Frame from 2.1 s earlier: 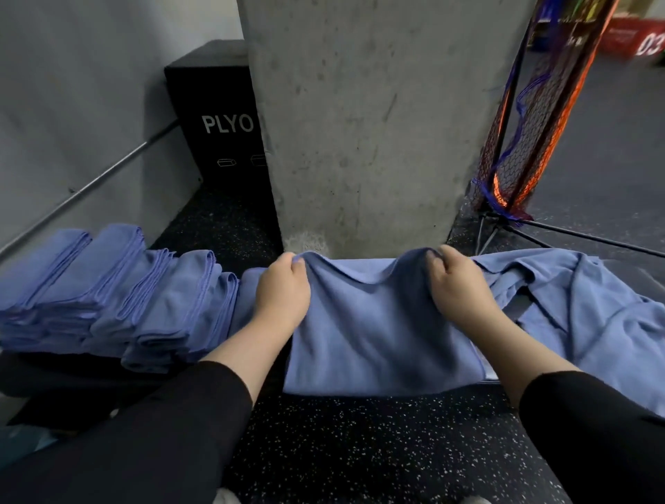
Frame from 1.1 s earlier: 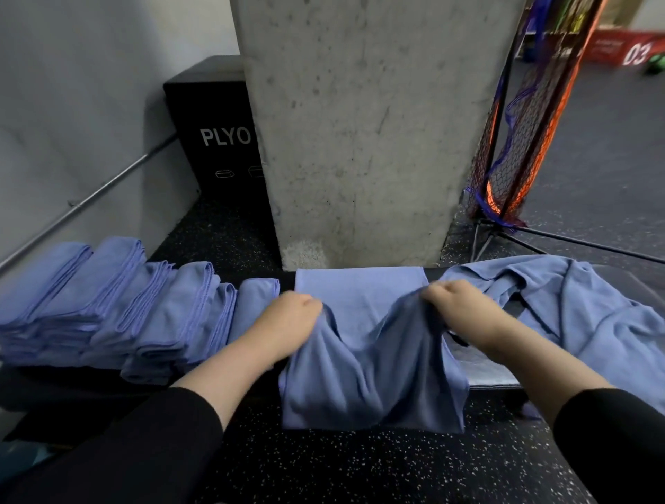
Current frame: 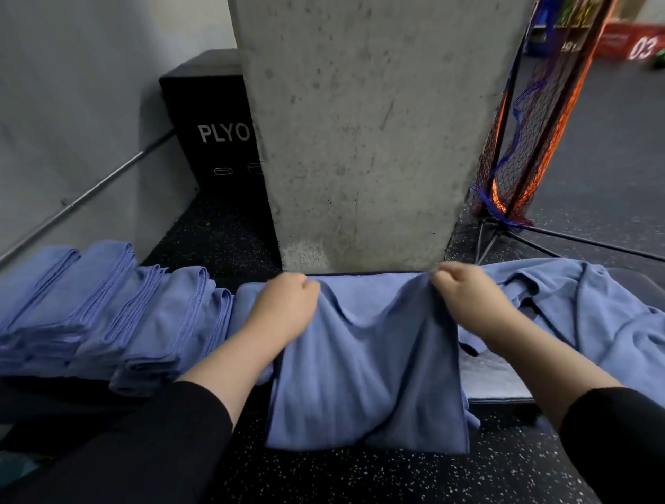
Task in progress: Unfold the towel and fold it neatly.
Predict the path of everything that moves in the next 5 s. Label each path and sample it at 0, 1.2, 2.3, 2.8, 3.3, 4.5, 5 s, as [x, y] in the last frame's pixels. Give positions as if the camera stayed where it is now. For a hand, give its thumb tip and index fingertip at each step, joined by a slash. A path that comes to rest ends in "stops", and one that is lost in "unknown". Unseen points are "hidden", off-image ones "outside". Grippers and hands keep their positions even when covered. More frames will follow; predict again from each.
blue microfiber towel: [369, 364] [373, 340] [350, 377] [355, 370] [389, 358] [415, 327] [382, 329]
left hand: [304, 281]/[301, 300] [322, 262]/[321, 260] [260, 286]/[268, 291] [252, 282]/[249, 287] [258, 263]/[262, 269] [292, 196]/[286, 223] [367, 337]/[363, 326]
right hand: [438, 273]/[441, 290] [440, 264]/[441, 257] [476, 285]/[454, 279] [480, 270]/[478, 272] [535, 246]/[537, 243] [539, 167]/[530, 170] [397, 328]/[396, 314]

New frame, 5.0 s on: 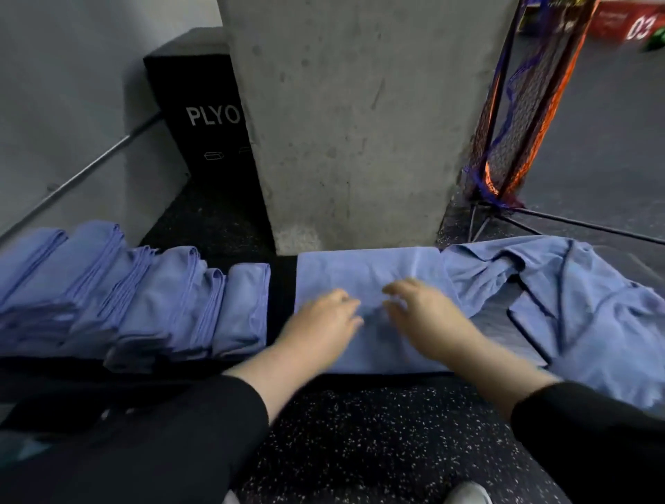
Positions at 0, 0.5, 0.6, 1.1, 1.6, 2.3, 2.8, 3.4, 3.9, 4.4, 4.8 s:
blue microfiber towel: [372, 307] [375, 312] [375, 313] [374, 299] [389, 336] [376, 324] [376, 327] [375, 312] [364, 270] [375, 307] [367, 304]
left hand: [357, 314]/[353, 304] [329, 375]/[319, 333] [329, 370]/[320, 336] [295, 336]/[306, 340] [281, 355]/[270, 367] [297, 269]/[298, 256] [326, 293]/[332, 283] [314, 286]/[324, 268] [308, 194]/[305, 160] [350, 308]/[334, 308] [346, 308]/[339, 286]
right hand: [386, 304]/[385, 292] [437, 379]/[425, 347] [449, 374]/[439, 357] [459, 343]/[454, 336] [504, 345]/[523, 361] [442, 269]/[448, 252] [417, 292]/[405, 268] [422, 269]/[430, 266] [422, 261]/[417, 265] [421, 308]/[425, 284] [405, 329]/[407, 322]

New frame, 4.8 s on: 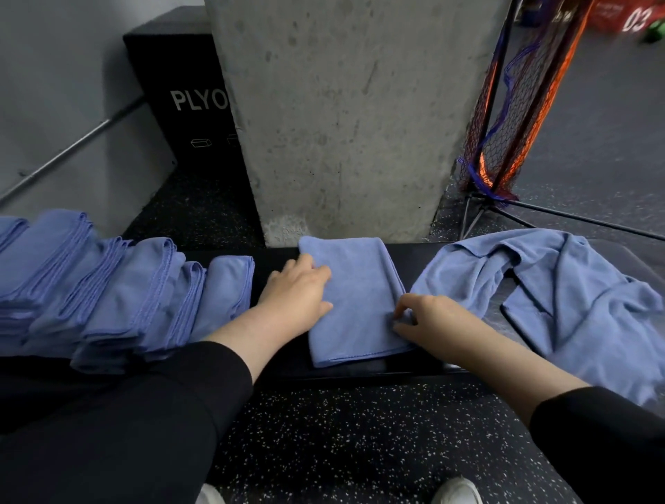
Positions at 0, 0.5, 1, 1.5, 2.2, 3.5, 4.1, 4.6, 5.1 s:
blue microfiber towel: [355, 299] [354, 297] [350, 284] [339, 318] [347, 321] [348, 328] [353, 311] [360, 291] [277, 275]
left hand: [333, 303]/[326, 280] [348, 353]/[344, 336] [333, 336]/[333, 324] [306, 350]/[286, 353] [305, 284]/[302, 263] [322, 343]/[307, 340] [334, 311]/[323, 296] [335, 318]/[322, 288] [250, 303]/[247, 300]
right hand: [395, 325]/[397, 318] [409, 361]/[402, 340] [401, 324]/[403, 322] [397, 344]/[400, 356] [379, 291]/[397, 297] [376, 359]/[384, 338] [372, 307]/[374, 305] [381, 281]/[390, 276] [292, 244]/[291, 239]

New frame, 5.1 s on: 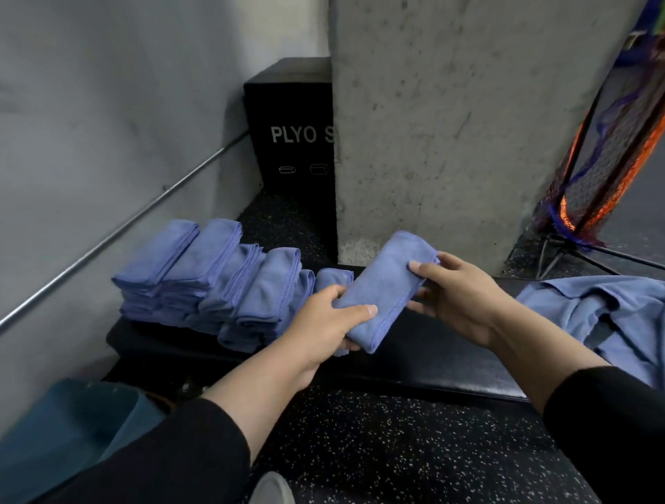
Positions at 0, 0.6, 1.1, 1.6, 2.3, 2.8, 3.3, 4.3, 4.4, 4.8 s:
blue microfiber towel: [387, 288] [308, 284] [312, 285] [320, 284] stops
blue microfiber towel: [618, 312] [618, 312] [618, 312] [618, 312] [618, 312] outside outside [490, 312] [491, 313] [480, 312]
left hand: [377, 306]/[369, 304] [306, 319]/[293, 300] [307, 329]/[317, 308] [379, 281]/[382, 265] [522, 330]/[512, 316] [532, 336]/[522, 322] [559, 322]/[548, 308] [425, 276]/[422, 296] [428, 276]/[425, 297] [429, 285]/[423, 298]
right hand: [411, 263]/[404, 259] [324, 258]/[327, 260] [340, 244]/[345, 246] [410, 268]/[408, 275] [626, 331]/[645, 313] outside outside [480, 325]/[483, 307] [486, 324]/[495, 308] [502, 305]/[504, 305]

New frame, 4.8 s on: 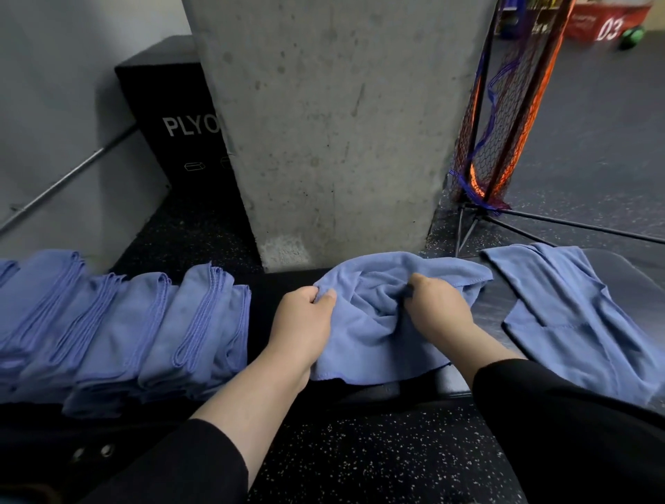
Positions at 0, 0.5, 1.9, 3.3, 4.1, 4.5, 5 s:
blue microfiber towel: [382, 315] [352, 310] [386, 309] [372, 257] [381, 226] [389, 305] [382, 369]
left hand: [327, 292]/[319, 311] [316, 292]/[310, 308] [351, 371]/[360, 354] [286, 246]/[301, 253] [282, 195]/[290, 202] [306, 297]/[318, 312] [300, 395]/[295, 419]
right hand: [414, 294]/[417, 293] [393, 301]/[390, 288] [469, 301]/[455, 304] [468, 256]/[452, 256] [476, 200]/[468, 204] [462, 315]/[473, 327] [480, 355]/[500, 374]

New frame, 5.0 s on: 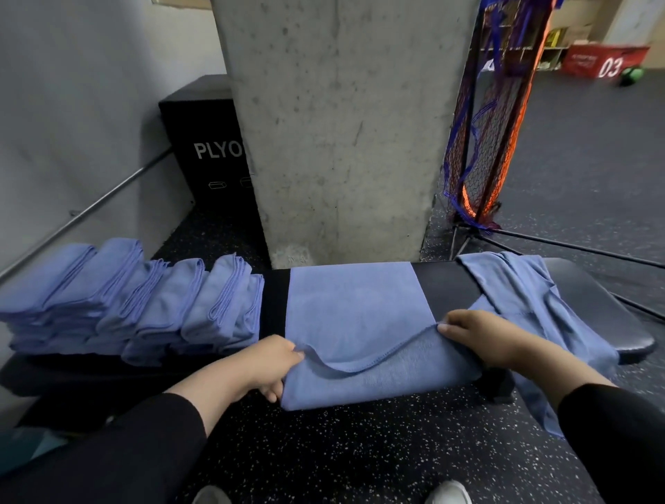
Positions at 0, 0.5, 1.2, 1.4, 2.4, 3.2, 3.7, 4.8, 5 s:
blue microfiber towel: [362, 333] [352, 307] [352, 325] [358, 317] [357, 325] [359, 329] [358, 333] [361, 334] [363, 336]
left hand: [299, 352]/[294, 369] [300, 277]/[302, 293] [305, 318]/[301, 333] [284, 271]/[287, 292] [299, 316]/[303, 329] [306, 302]/[307, 308] [286, 283]/[285, 300] [302, 271]/[299, 264] [312, 275]/[318, 260]
right hand: [438, 326]/[452, 340] [401, 274]/[404, 286] [407, 313]/[421, 329] [433, 260]/[423, 266] [416, 311]/[428, 329] [399, 286]/[402, 302] [425, 265]/[425, 277] [404, 266]/[417, 267] [406, 276]/[410, 268]

